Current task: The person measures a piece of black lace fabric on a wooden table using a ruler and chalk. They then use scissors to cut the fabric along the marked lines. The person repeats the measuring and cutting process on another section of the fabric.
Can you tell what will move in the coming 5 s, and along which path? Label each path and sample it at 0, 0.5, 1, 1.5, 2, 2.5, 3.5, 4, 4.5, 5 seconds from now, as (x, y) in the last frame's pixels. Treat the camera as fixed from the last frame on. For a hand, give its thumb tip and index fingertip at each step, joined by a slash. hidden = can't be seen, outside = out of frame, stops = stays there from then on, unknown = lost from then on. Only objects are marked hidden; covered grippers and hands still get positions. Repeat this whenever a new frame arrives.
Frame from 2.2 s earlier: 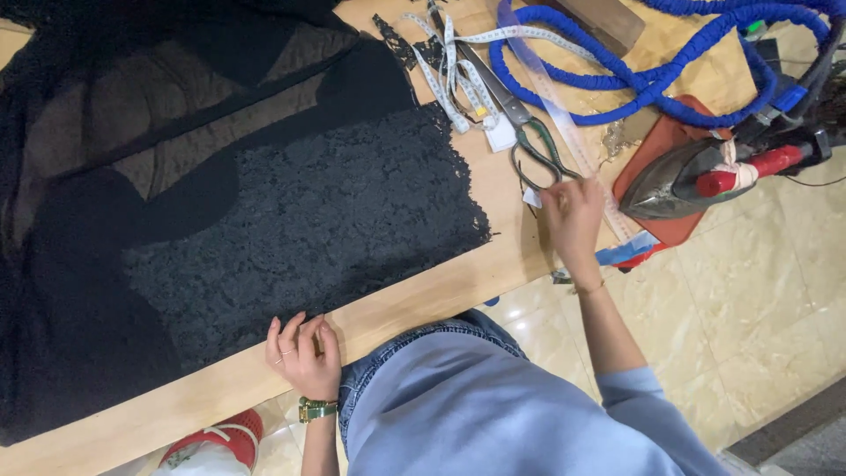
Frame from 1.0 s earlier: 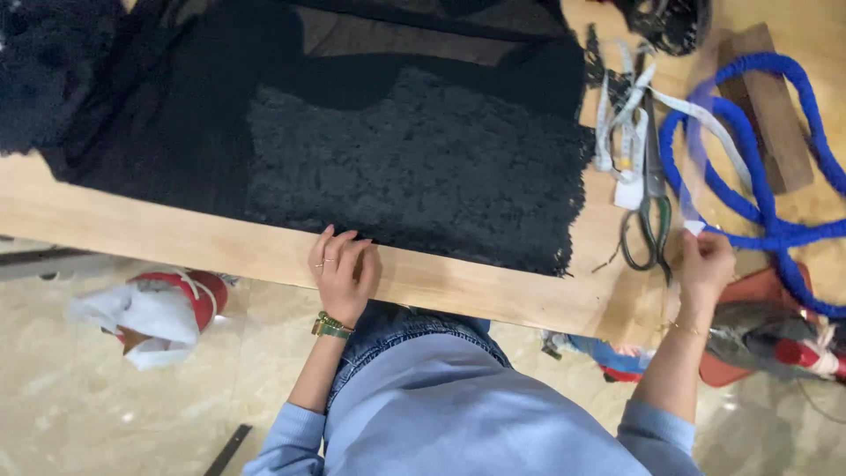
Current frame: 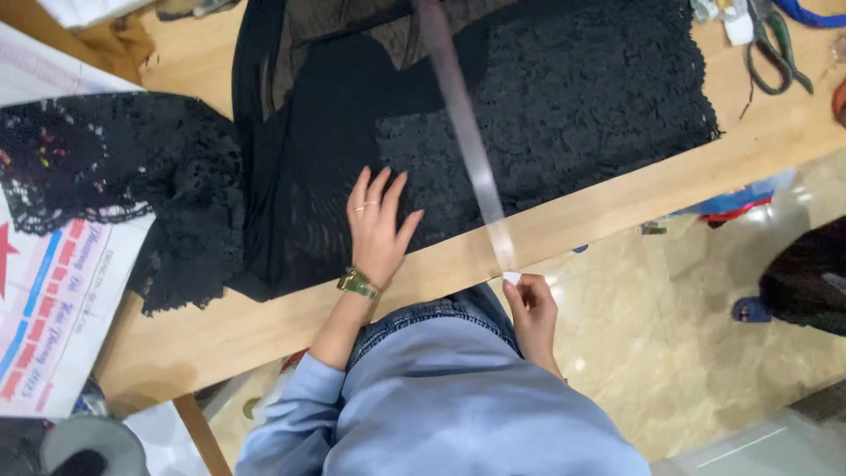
long clear plastic ruler: (465, 130) (439, 141) (449, 129) (444, 130) (457, 183) (447, 171) (449, 169) (449, 168) (464, 179) (466, 187)
small white tailor's chalk: (512, 278) (484, 282) (500, 268) (494, 270) (485, 157) (474, 125) (450, 103) (446, 37) (520, 243) (495, 224)
left hand: (420, 211)/(406, 177) (449, 206)/(445, 163) (459, 190)/(455, 153) (455, 190)/(451, 152) (459, 192)/(450, 153) (467, 199)/(448, 151) (470, 199)/(448, 149) (470, 202)/(446, 155) (474, 201)/(453, 148) (472, 200)/(454, 148)
right hand: (507, 282)/(512, 286) (478, 289)/(486, 291) (492, 274)/(497, 276) (485, 276)/(492, 278) (484, 170)/(491, 161) (476, 127)/(478, 122) (458, 103)/(456, 97) (455, 39)/(457, 45) (522, 244)/(526, 244) (500, 229)/(499, 222)

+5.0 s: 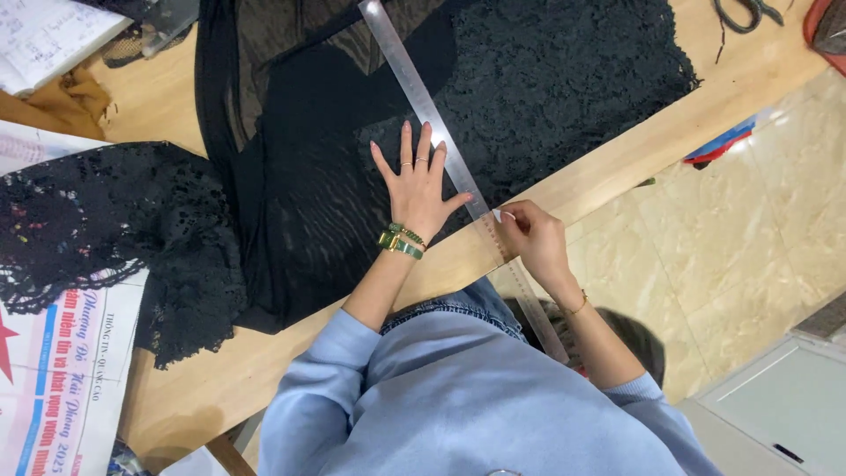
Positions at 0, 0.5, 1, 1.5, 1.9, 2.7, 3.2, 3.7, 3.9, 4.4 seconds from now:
long clear plastic ruler: (465, 185) (463, 181) (461, 176) (485, 114) (712, 23) outside outside outside outside outside
small white tailor's chalk: (498, 214) (491, 210) (538, 252) (550, 276) (668, 187) (764, 31) (707, 72) (760, 80) (775, 34) outside
right hand: (504, 218)/(502, 211) (497, 213)/(495, 211) (540, 253)/(538, 250) (561, 275)/(557, 275) (688, 187)/(684, 186) (781, 23)/(779, 26) (727, 64)/(726, 66) (780, 71)/(778, 76) (795, 25)/(794, 29) outside

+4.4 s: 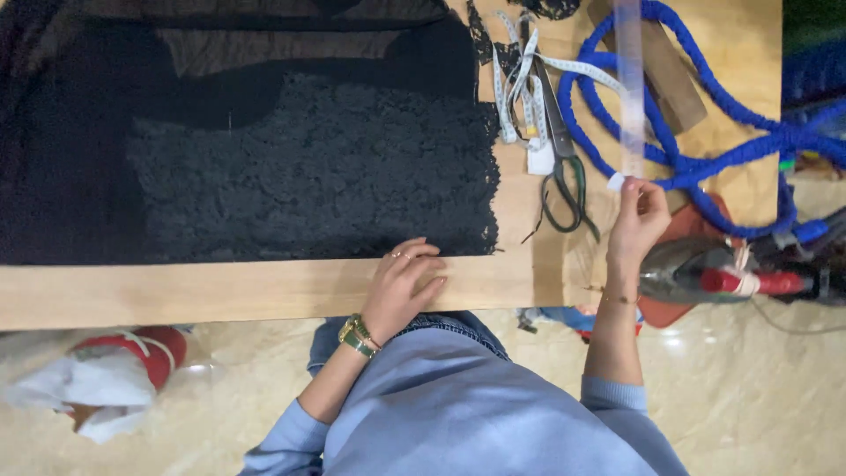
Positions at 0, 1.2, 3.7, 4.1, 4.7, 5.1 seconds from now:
long clear plastic ruler: (629, 59) (608, 59) stops
small white tailor's chalk: (616, 181) (605, 135) stops
large green-handled scissors: (562, 143) (561, 145) (592, 100) (590, 106) stops
left hand: (443, 280)/(441, 271) (459, 243)/(451, 242) (501, 118)/(493, 119) (417, 235)/(418, 226) (435, 272)/(428, 246) (433, 269)/(424, 250)
right hand: (630, 183)/(628, 182) (560, 209)/(575, 189) (638, 83)/(616, 131) (634, 98)/(599, 119) (626, 115)/(610, 143) (631, 112)/(608, 134)

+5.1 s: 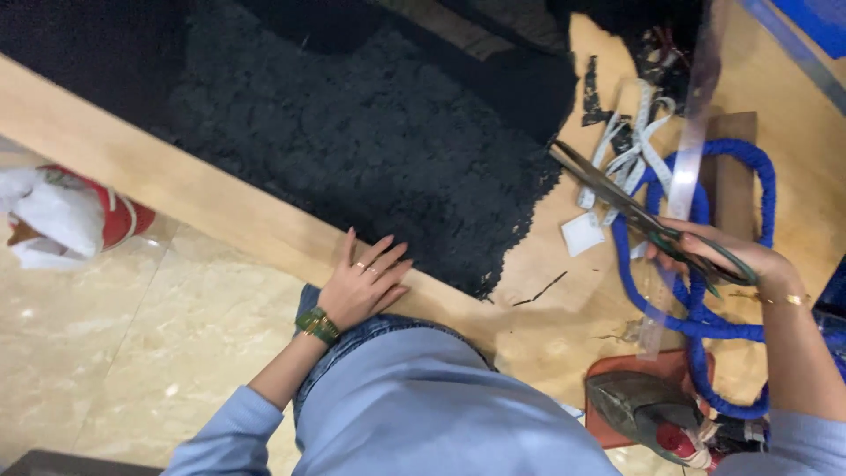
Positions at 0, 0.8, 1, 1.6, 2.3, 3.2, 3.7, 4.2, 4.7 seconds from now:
large green-handled scissors: (641, 219) (624, 197) (630, 197) (660, 246) (638, 226) (627, 203) (627, 203) (623, 200) (611, 184)
black lace fabric piece: (364, 139) (364, 139) (364, 139) (338, 139) (339, 136) (343, 130) stops
left hand: (409, 287)/(411, 264) (406, 280)/(410, 256) (415, 274)/(421, 258) (551, 160)/(545, 180) (527, 188)/(524, 187) (531, 186)/(527, 182) stops
right hand: (676, 245)/(641, 250) (641, 223)/(610, 191) (665, 231)/(631, 201) (705, 288)/(662, 245) (666, 249)/(641, 237) (663, 234)/(618, 203) (655, 233)/(611, 204) (659, 225)/(618, 202) (633, 206)/(599, 178)

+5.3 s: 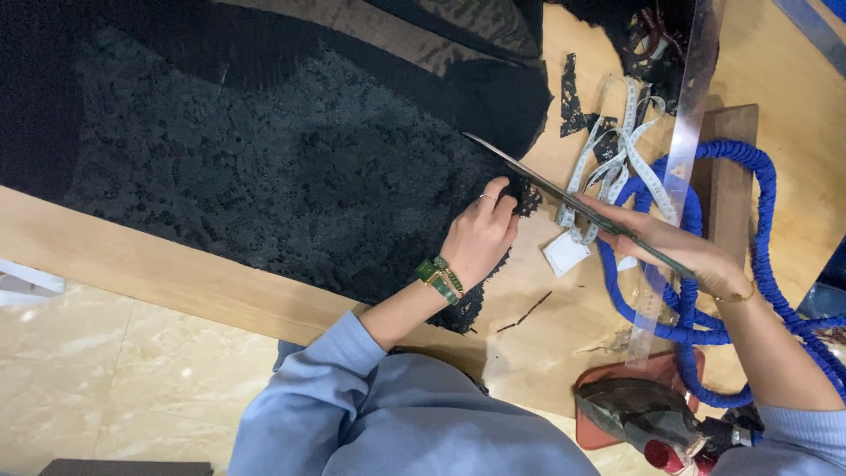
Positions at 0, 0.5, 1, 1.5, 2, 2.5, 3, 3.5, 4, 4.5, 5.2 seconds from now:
large green-handled scissors: (584, 209) (572, 200) (559, 192) (533, 178) (510, 164) (483, 148) (454, 129) (441, 117) (441, 116) (573, 262) (501, 431)
left hand: (513, 213)/(509, 210) (513, 215)/(510, 212) (512, 217)/(510, 210) (509, 216)/(507, 213) (511, 221)/(508, 211) (508, 220)/(505, 211) (507, 220)/(503, 212) (507, 221)/(503, 213) (507, 224)/(505, 212) (466, 294)/(467, 281) (453, 328)/(445, 319)
right hand: (608, 243)/(575, 197) (596, 232)/(565, 188) (577, 222)/(549, 179) (551, 207)/(523, 167) (522, 188)/(503, 155) (499, 174)/(480, 140) (465, 156)/(455, 117) (453, 146)/(448, 111) (451, 145)/(446, 109) (595, 331)/(554, 284) outside/(474, 437)

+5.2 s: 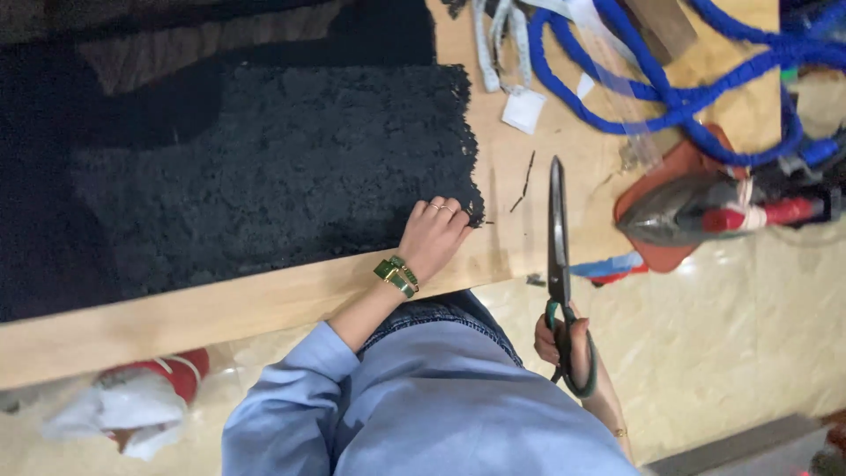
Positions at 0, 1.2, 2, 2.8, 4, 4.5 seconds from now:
large green-handled scissors: (559, 278) (497, 350) (476, 316) (476, 310) (470, 276) (465, 257)
black lace fabric piece: (284, 178) (250, 164) stops
left hand: (471, 226)/(460, 223) (320, 207)/(324, 207) (436, 235)/(454, 229) (420, 222)/(450, 223) (419, 226)/(455, 229) (413, 223)/(452, 227)
right hand: (584, 316)/(544, 301) (519, 382)/(475, 357) (483, 344)/(479, 307) (476, 345)/(481, 313) (467, 305)/(473, 278) (459, 283)/(468, 259)

